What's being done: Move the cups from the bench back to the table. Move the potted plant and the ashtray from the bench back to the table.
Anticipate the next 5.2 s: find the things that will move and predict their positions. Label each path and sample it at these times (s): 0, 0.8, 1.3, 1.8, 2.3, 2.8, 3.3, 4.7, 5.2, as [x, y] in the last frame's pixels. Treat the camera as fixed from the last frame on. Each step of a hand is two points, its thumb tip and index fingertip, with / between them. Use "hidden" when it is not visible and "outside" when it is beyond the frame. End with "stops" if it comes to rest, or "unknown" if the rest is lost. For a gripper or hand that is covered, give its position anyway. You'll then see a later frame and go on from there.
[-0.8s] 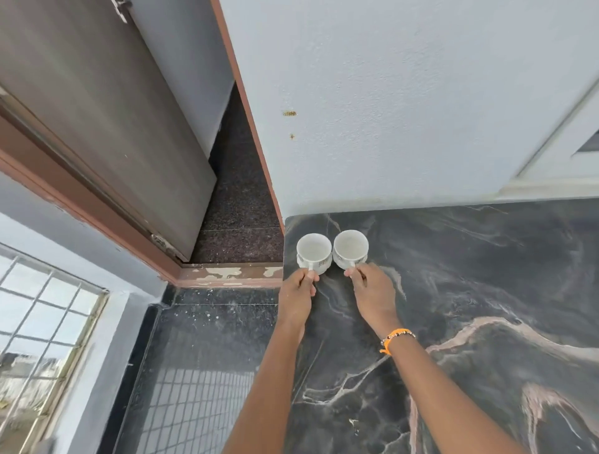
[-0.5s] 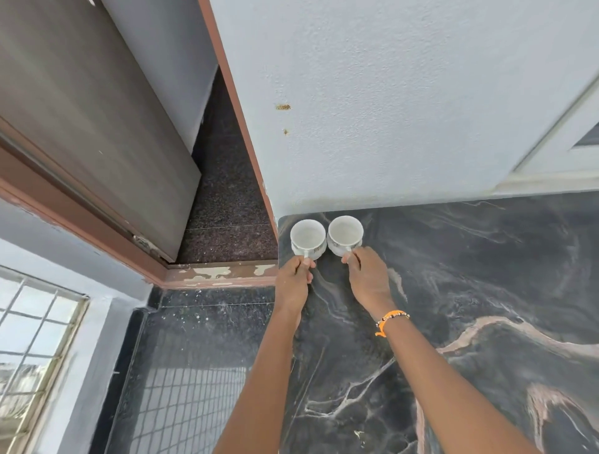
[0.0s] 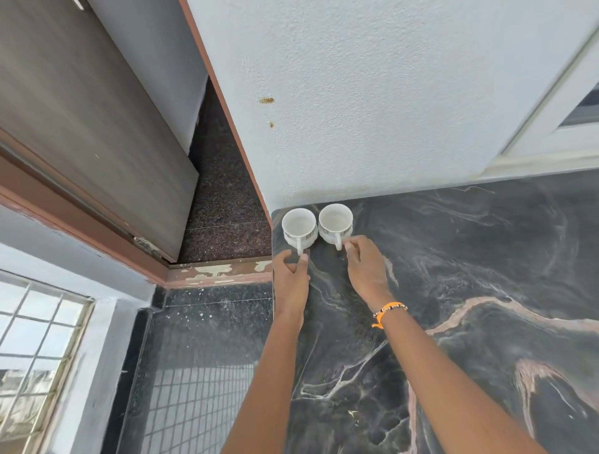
left hand: [303, 253]/[297, 251] outside outside outside outside outside outside outside outside
right hand: [350, 244]/[343, 248] outside outside outside outside outside outside outside outside

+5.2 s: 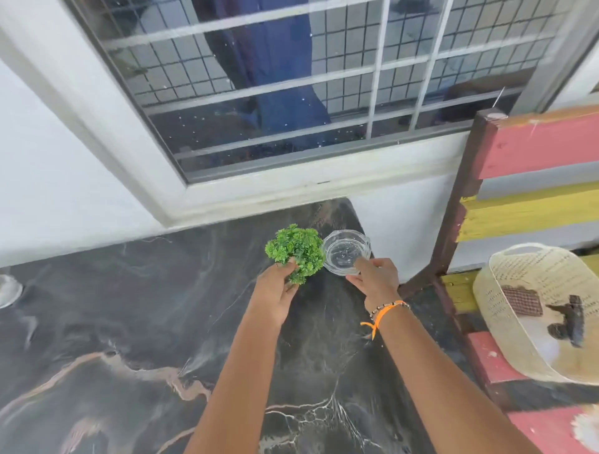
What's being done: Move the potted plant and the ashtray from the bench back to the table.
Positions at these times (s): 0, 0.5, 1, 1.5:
small green potted plant: [296, 251] [292, 224] [295, 214] [296, 203]
clear glass ashtray: [345, 252] [334, 213] stops
left hand: [297, 262]/[294, 260] [293, 233]/[284, 236] [290, 245]/[295, 235] [303, 222]/[281, 208]
right hand: [355, 259]/[365, 264] [345, 223]/[342, 228] [327, 234]/[353, 207] [323, 228]/[349, 206]

